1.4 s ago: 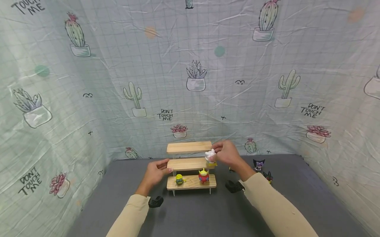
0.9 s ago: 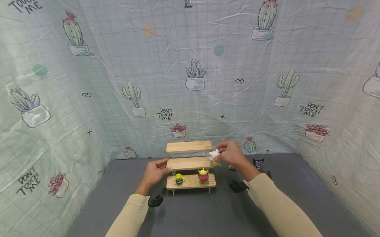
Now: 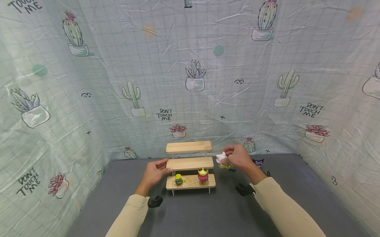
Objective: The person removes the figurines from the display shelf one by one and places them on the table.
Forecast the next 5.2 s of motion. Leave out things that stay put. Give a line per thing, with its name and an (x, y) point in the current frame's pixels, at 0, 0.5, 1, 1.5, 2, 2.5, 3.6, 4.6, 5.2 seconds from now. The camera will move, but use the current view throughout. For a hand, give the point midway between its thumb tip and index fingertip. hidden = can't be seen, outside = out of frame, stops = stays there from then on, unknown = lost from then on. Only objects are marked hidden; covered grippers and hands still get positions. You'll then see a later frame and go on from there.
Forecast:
white cat figurine: (222, 160) (225, 162) (228, 164) (230, 166) (231, 168) (232, 170) (234, 172) (234, 176) (234, 176)
right hand: (220, 157) (224, 160) (226, 162) (228, 164) (230, 166) (231, 168) (233, 171) (233, 174) (233, 175)

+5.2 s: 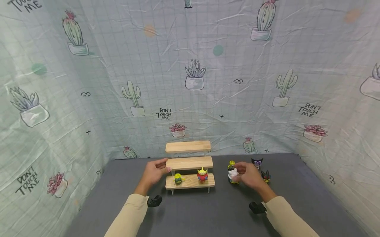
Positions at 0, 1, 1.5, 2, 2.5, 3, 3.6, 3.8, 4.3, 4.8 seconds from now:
green alien figurine in red outfit: (202, 174) (202, 174) (202, 174) (202, 174) (203, 175) (212, 175) (222, 175) (224, 175) (231, 177) (237, 179)
right hand: (232, 174) (221, 173) (206, 176) (199, 175) (199, 175) (208, 175) (218, 175) (221, 176) (228, 178) (233, 180)

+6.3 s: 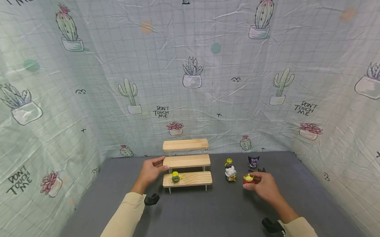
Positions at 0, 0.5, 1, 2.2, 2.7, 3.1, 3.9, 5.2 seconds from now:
green alien figurine in red outfit: (249, 180) (253, 182) (257, 181) (265, 183) (267, 184) (268, 184) stops
right hand: (245, 181) (250, 182) (255, 182) (262, 184) (264, 185) (265, 185) (266, 185) (268, 183)

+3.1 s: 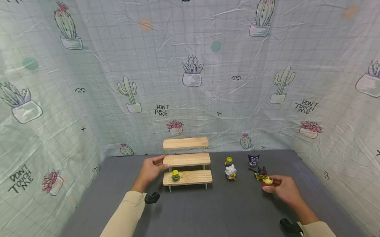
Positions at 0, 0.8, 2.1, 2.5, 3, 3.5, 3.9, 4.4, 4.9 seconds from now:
right hand: (265, 184) (266, 184) (268, 182) (269, 175) (260, 173) (245, 176) (234, 177) (218, 178) (202, 178)

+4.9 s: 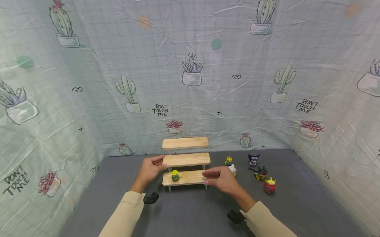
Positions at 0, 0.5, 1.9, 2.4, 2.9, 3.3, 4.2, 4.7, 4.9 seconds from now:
small yellow and green figurine: (175, 175) (175, 175) (175, 175) (178, 176) (185, 176) (193, 177) (209, 178) (216, 179) (219, 179)
right hand: (202, 178) (188, 178) (171, 176) (174, 177) (181, 177) (189, 178) (206, 179) (213, 180) (216, 181)

